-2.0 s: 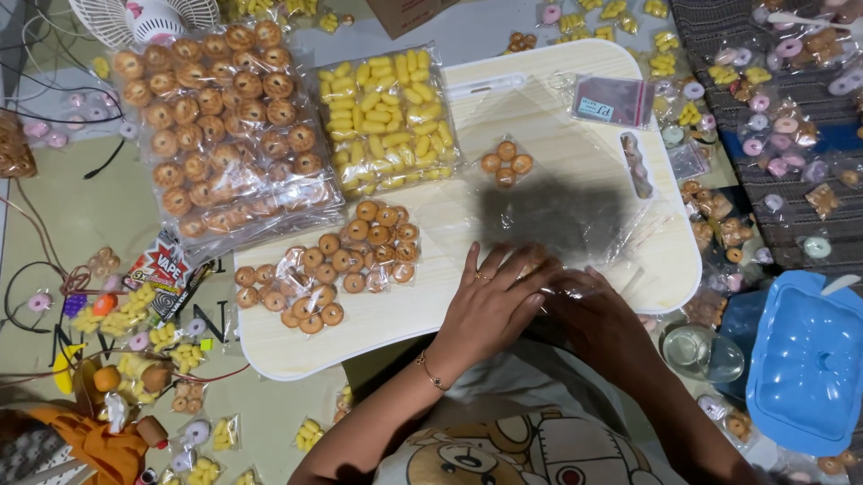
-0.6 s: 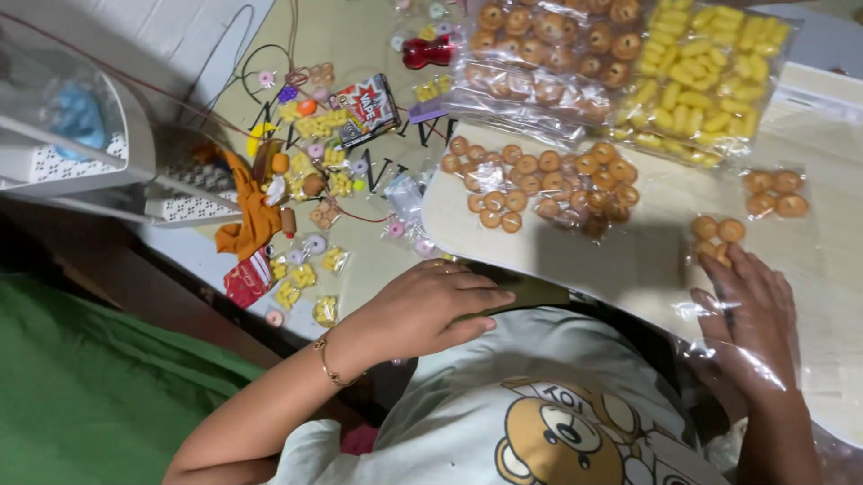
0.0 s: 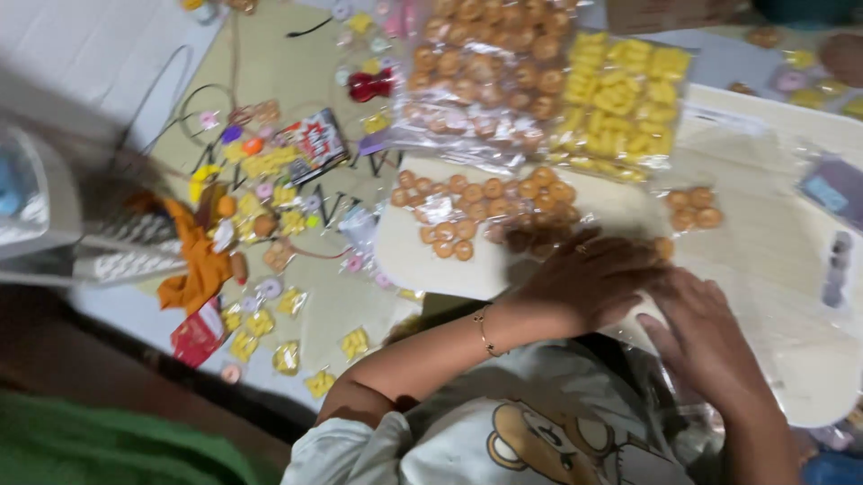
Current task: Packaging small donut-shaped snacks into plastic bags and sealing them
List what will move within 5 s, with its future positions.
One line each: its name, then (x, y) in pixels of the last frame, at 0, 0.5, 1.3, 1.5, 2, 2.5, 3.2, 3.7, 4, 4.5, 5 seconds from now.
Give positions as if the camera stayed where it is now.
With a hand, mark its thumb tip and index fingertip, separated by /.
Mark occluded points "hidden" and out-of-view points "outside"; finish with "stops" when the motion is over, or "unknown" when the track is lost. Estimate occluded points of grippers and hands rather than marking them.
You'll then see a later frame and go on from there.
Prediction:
large clear plastic bag: (701, 283) (707, 289) (695, 282) (699, 281) (703, 281) (704, 277) (703, 273) (705, 275) (696, 264) stops
small packet of brown donut snacks: (657, 251) (654, 256) (639, 236) (644, 232) (651, 219) (652, 210) (645, 205) stops
small packet of brown donut snacks: (413, 190) (413, 190) (413, 190) (413, 190) (413, 190) (413, 190) (413, 190) (413, 190) (413, 190) (413, 190) (392, 176)
left hand: (638, 301)/(662, 269) (631, 276)/(633, 232) (627, 269)/(636, 228) (624, 270)/(636, 228) (626, 269)/(636, 228) (622, 268)/(636, 227) (619, 265)/(632, 225) (624, 269)/(632, 226) (625, 271)/(629, 224) (528, 270)/(538, 257) (386, 171)/(383, 162)
right hand: (642, 322)/(637, 282) (661, 360)/(649, 276) (646, 280)/(645, 254) (660, 271)/(666, 240) (628, 299)/(636, 257) (626, 277)/(644, 229) (637, 289)/(660, 245) (761, 387)/(746, 339) outside (834, 342)/(827, 326) (797, 316)/(791, 305)

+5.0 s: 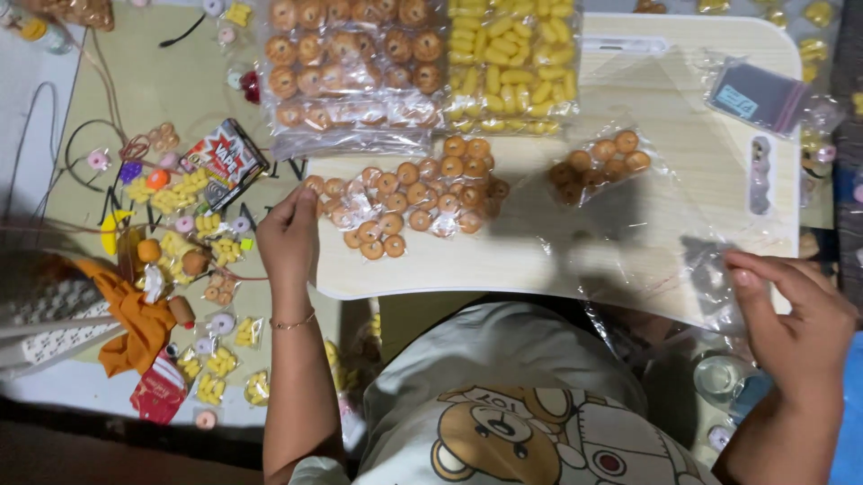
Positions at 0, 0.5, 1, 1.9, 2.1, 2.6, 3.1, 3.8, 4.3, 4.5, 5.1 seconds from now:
large clear plastic bag: (634, 226) (634, 226) (634, 226) (634, 226) (643, 221) (639, 210) (644, 211) (641, 219) (644, 219) (646, 220) (650, 225)
small packet of brown donut snacks: (322, 195) (264, 185) (593, 314) (690, 305) (743, 291) (790, 300) (673, 289) (628, 266) (622, 267) (609, 262) (593, 246)
left hand: (309, 195)/(306, 185) (270, 205)/(256, 195) (614, 356)/(622, 359) (649, 325)/(661, 279) (648, 322)/(671, 278) (666, 299)/(691, 271) (667, 294)/(699, 266) (589, 240)/(588, 188) (585, 243)/(578, 190) (581, 240)/(579, 192) (580, 238)/(570, 200)
right hand: (740, 266)/(734, 256) (757, 293)/(740, 281) (643, 347)/(603, 314) (715, 315)/(710, 289) (766, 306)/(799, 267) (820, 313)/(828, 291) (707, 314)/(713, 294) (642, 299)/(647, 262) (642, 296)/(646, 266) (622, 288)/(614, 263) (611, 261)/(601, 254)

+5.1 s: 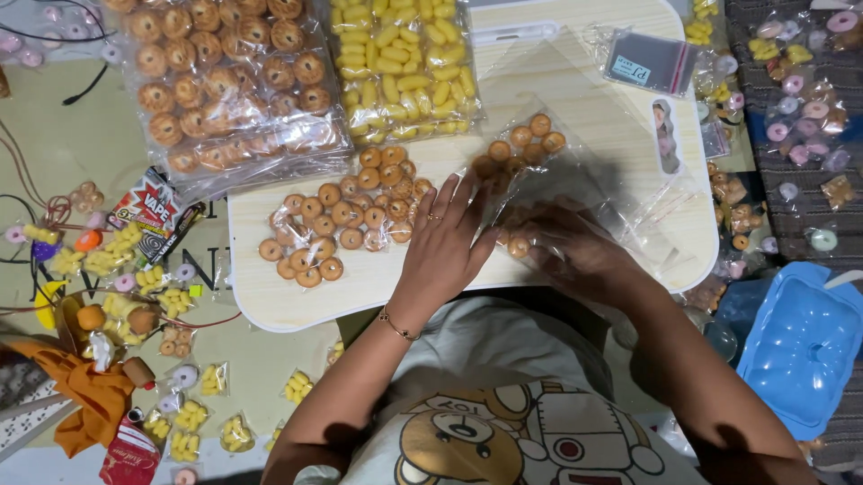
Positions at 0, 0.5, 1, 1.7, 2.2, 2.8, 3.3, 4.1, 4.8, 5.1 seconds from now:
large clear plastic bag: (569, 205) (571, 205) (572, 206) (573, 207) (575, 209) (596, 214) (571, 205) (578, 222) stops
small packet of brown donut snacks: (519, 234) (518, 231) (513, 232) (517, 231) (517, 229) (519, 234) (502, 228) (509, 243) stops
small packet of yellow snacks: hidden hidden hidden (503, 223) (492, 224) (706, 102) hidden hidden hidden hidden
small packet of brown donut snacks: hidden hidden hidden hidden hidden hidden (375, 286) (347, 264) (357, 264) (357, 264)
left hand: (498, 232)/(483, 196) (499, 234)/(488, 205) (507, 242)/(487, 202) (508, 243)/(488, 203) (490, 244)/(492, 245) (674, 114)/(687, 117) (703, 297)/(819, 293) (399, 272)/(411, 252) (506, 239)/(494, 218) (507, 239)/(494, 210)
right hand: (528, 250)/(518, 245) (527, 246)/(512, 233) (509, 239)/(509, 228) (520, 243)/(515, 237) (518, 244)/(509, 230) (523, 239)/(512, 218) (531, 243)/(522, 213) (540, 283)/(516, 242) (520, 259)/(505, 237) (525, 265)/(518, 232)

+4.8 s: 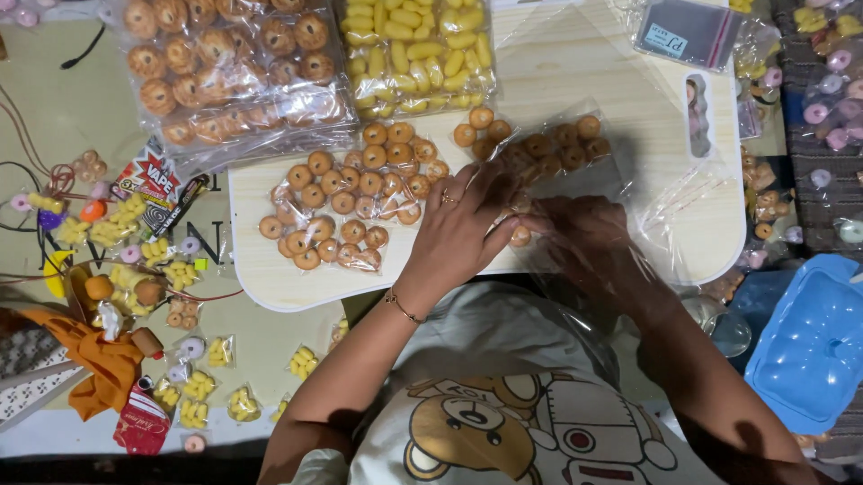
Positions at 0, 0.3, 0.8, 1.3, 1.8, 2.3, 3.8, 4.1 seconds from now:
small packet of brown donut snacks: (523, 225) (524, 226) (523, 223) (521, 222) (522, 202) (513, 204) hidden hidden
left hand: (518, 225)/(506, 202) (518, 226)/(506, 194) (513, 228)/(505, 201) (516, 235)/(509, 189) (516, 235)/(515, 183) (517, 224)/(505, 196) (542, 197)/(556, 153) (545, 194)/(561, 145)
right hand: (531, 246)/(516, 222) (536, 252)/(531, 217) (535, 236)/(541, 217) (568, 256)/(548, 225) (517, 246)/(537, 230) (537, 248)/(529, 207) (586, 195)/(589, 193) (553, 225)/(568, 168)

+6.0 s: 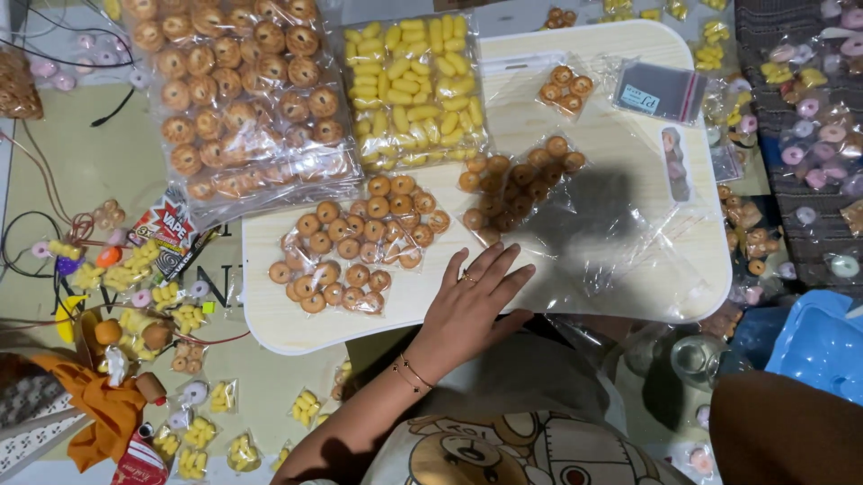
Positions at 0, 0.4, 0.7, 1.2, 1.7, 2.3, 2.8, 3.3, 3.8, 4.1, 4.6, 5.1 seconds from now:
small packet of brown donut snacks: (565, 89) (562, 89) (565, 87) (608, 201) (603, 207) (603, 210) (614, 220) (724, 316) (624, 294) (610, 281) (600, 275) (595, 262)
left hand: (526, 316)/(529, 271) (530, 315)/(528, 270) (530, 314)/(527, 269) (529, 313)/(526, 269) (528, 315)/(529, 267) (567, 325)/(561, 266) (593, 312)/(608, 279) (583, 304)/(608, 273) (584, 303)/(612, 273) (595, 306)/(615, 275) (556, 228)/(562, 183) (556, 231)/(560, 182)

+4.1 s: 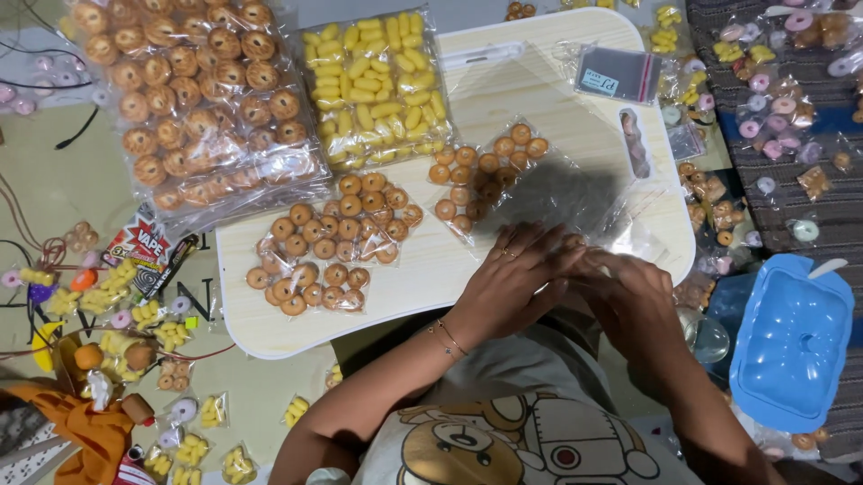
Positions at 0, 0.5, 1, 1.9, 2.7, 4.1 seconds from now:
small packet of brown donut snacks: (583, 259) (571, 253) (566, 241) (555, 182) stops
left hand: (567, 282)/(583, 250) (527, 212)/(529, 167) (526, 214)/(527, 166) (529, 216)/(529, 172) (522, 210)/(531, 173) (522, 211)/(533, 171)
right hand: (588, 291)/(582, 272) (577, 291)/(572, 266) (578, 284)/(570, 254) (535, 256)/(540, 211) (536, 259)/(541, 202) (538, 234)/(567, 183)

